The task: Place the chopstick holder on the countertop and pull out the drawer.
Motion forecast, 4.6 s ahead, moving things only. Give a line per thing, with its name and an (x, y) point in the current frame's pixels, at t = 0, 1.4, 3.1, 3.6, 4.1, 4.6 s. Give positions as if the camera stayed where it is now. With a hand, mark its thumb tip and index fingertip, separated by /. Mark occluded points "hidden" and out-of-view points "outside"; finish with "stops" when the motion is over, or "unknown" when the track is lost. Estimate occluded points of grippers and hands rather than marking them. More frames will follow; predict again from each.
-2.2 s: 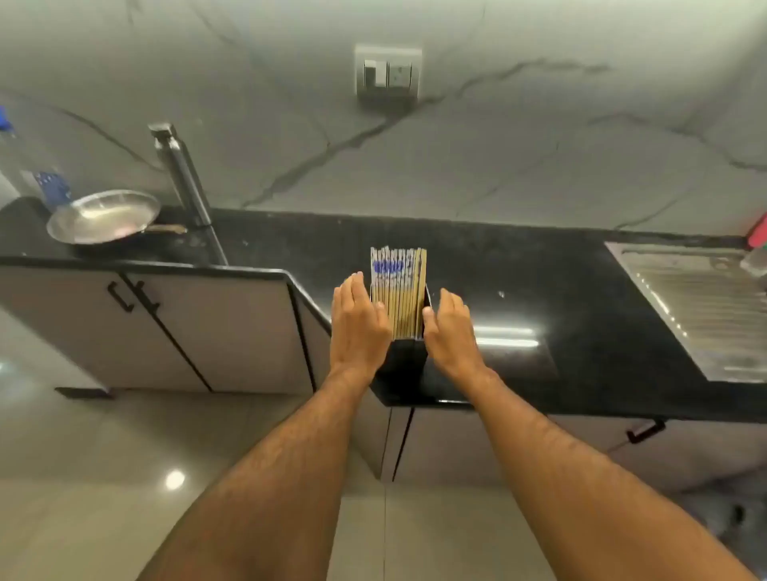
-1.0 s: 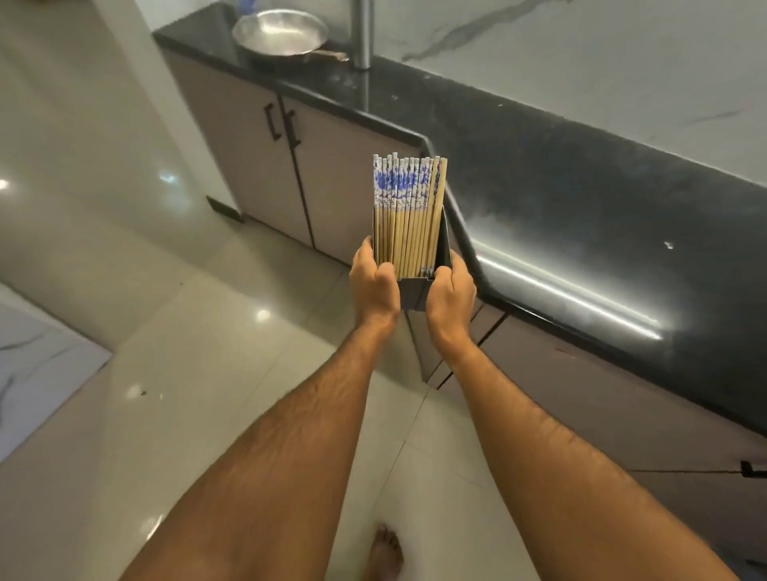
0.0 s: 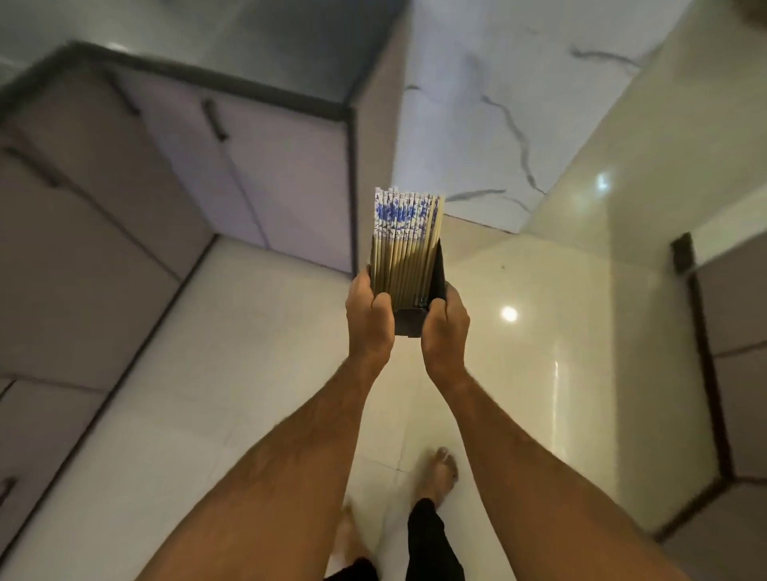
black chopstick holder: (407, 302) outside outside stops
left hand: (383, 296)/(388, 270) outside outside outside outside outside
right hand: (437, 302)/(424, 283) outside outside outside outside outside

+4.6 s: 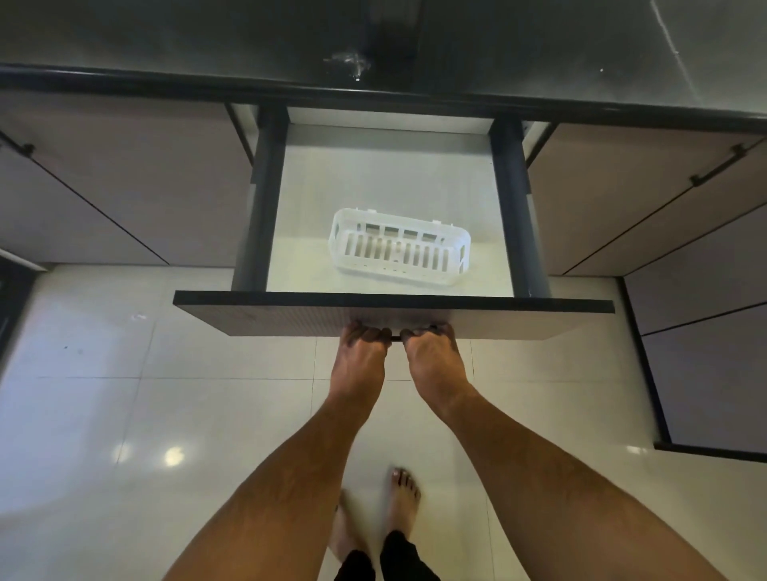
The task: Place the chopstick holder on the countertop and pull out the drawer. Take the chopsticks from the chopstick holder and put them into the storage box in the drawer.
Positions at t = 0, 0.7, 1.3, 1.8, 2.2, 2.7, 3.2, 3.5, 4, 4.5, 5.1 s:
kitchen drawer with black handle: (391, 228) (392, 245) (403, 217) stops
white slotted storage box: (399, 247) (399, 247) (399, 247) (401, 270) (401, 269) (397, 271) (400, 259) stops
left hand: (398, 349)/(413, 338) (372, 385)/(382, 375) (394, 323)/(392, 327) (330, 250)/(329, 249) (326, 267)/(333, 263) (325, 269)/(329, 266) (353, 174)/(337, 147) (363, 40)/outside outside outside outside
right hand: (406, 354)/(402, 326) (407, 386)/(404, 365) (430, 329)/(431, 332) (465, 274)/(473, 270) (461, 280)/(467, 269) (458, 272)/(463, 261) (446, 184)/(470, 156) (452, 62)/(480, 23) outside outside outside

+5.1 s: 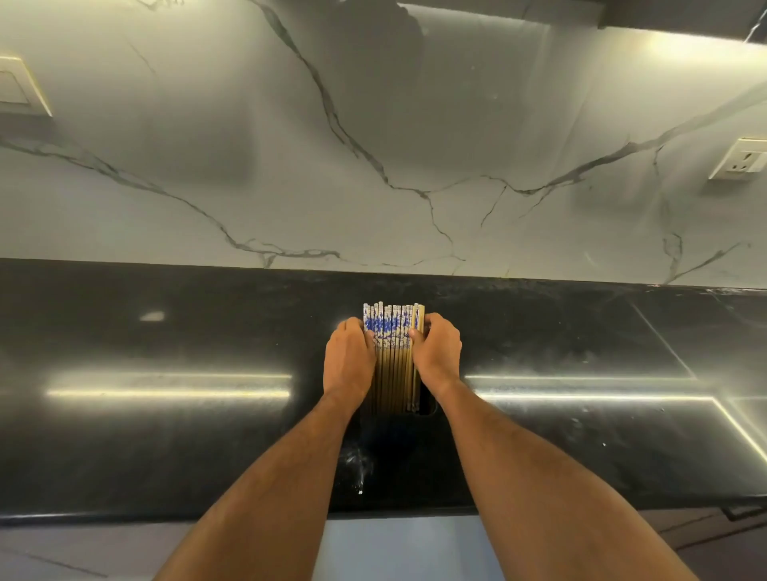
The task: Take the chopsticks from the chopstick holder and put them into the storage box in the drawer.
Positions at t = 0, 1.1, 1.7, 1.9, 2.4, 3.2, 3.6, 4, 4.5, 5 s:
bunch of blue-patterned wooden chopsticks: hidden (418, 356) (423, 321) (430, 350) (433, 457) (421, 508) (422, 494) (423, 481) (416, 445) (426, 447)
left hand: (368, 330)/(367, 334) (369, 332)/(370, 334) (413, 279)/(413, 274) (421, 294)/(420, 286) (419, 392)/(424, 393) (421, 444)/(408, 431) (428, 458)/(435, 457) (424, 430)/(436, 441) (401, 407)/(421, 405) (425, 393)/(442, 402)
right hand: (412, 329)/(418, 324) (422, 325)/(417, 330) (429, 267)/(424, 259) (433, 286)/(433, 272) (434, 385)/(422, 379) (429, 429)/(424, 428) (438, 415)/(426, 414) (471, 387)/(460, 378) (426, 502)/(411, 482) (447, 508)/(427, 487)

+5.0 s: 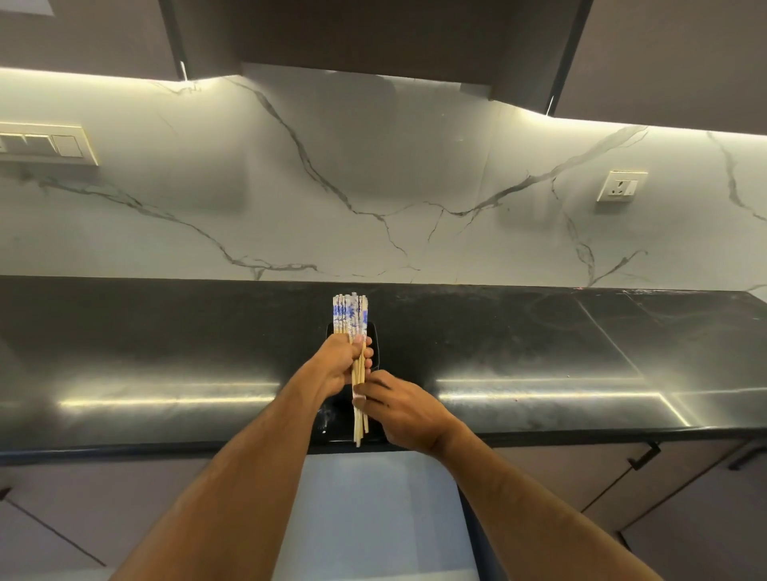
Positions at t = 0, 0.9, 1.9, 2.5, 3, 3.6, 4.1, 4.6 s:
bunch of blue-patterned wooden chopsticks: (360, 373) (356, 420) (377, 500) outside outside outside outside outside
left hand: (362, 341)/(374, 348) (376, 406)/(376, 414) (358, 502)/(359, 495) outside outside outside outside outside
right hand: (369, 404)/(356, 392) (383, 400)/(383, 399) (400, 504)/(393, 489) outside outside outside outside outside

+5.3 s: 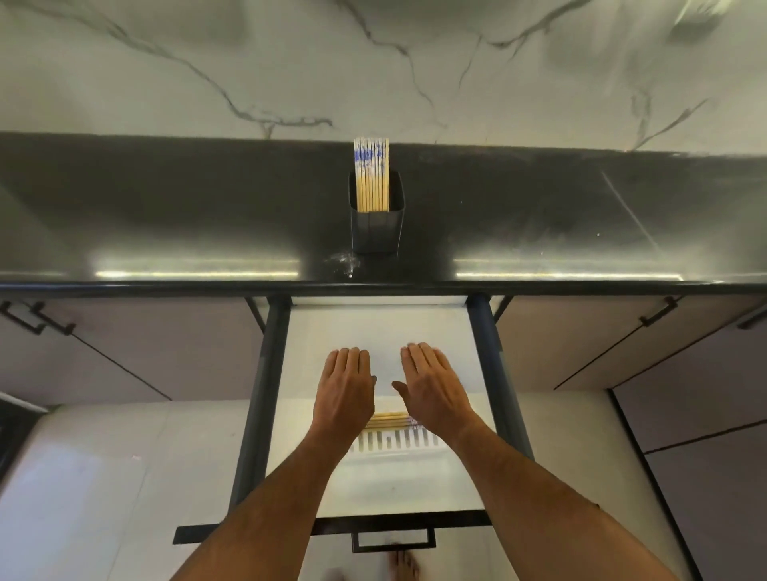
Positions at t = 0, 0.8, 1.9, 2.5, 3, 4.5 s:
bunch of blue-patterned wooden chopsticks: hidden hidden hidden (390, 178) (381, 152) (360, 232)
left hand: (374, 382)/(364, 363) (368, 193)/(360, 159) (363, 153)/(360, 158) (359, 152)/(359, 158) (373, 121)/(373, 120) (374, 188)/(372, 189)
right hand: (395, 385)/(405, 356) (389, 202)/(405, 163) (384, 160)/(398, 140) (388, 151)/(390, 151) (379, 117)/(380, 100) (392, 164)/(383, 152)

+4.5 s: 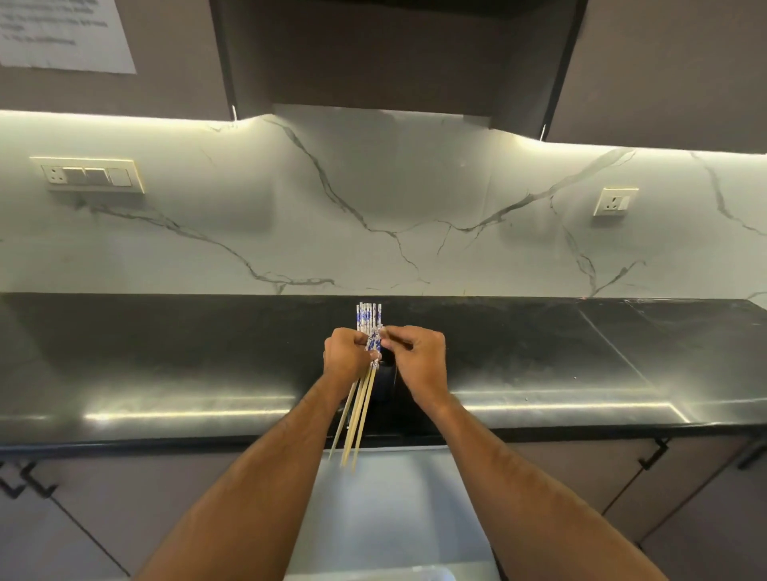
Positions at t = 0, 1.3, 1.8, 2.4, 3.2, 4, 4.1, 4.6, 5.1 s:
bunch of blue-patterned wooden chopsticks: (360, 398) (368, 409) (366, 423) (360, 428) (369, 441) (391, 451) (395, 465) (391, 544) outside
left hand: (371, 356)/(369, 357) (362, 371)/(373, 369) (383, 381)/(394, 388) (386, 387)/(383, 381) (379, 436)/(384, 444) (373, 463)/(371, 459) (373, 475)/(372, 470) (370, 554)/(371, 553) outside
right hand: (386, 344)/(379, 334) (388, 464)/(379, 455) (396, 341)/(394, 334) (384, 386)/(380, 380) (408, 372)/(394, 399) (421, 458)/(413, 446) (423, 470)/(413, 456) (420, 542)/(412, 540) outside

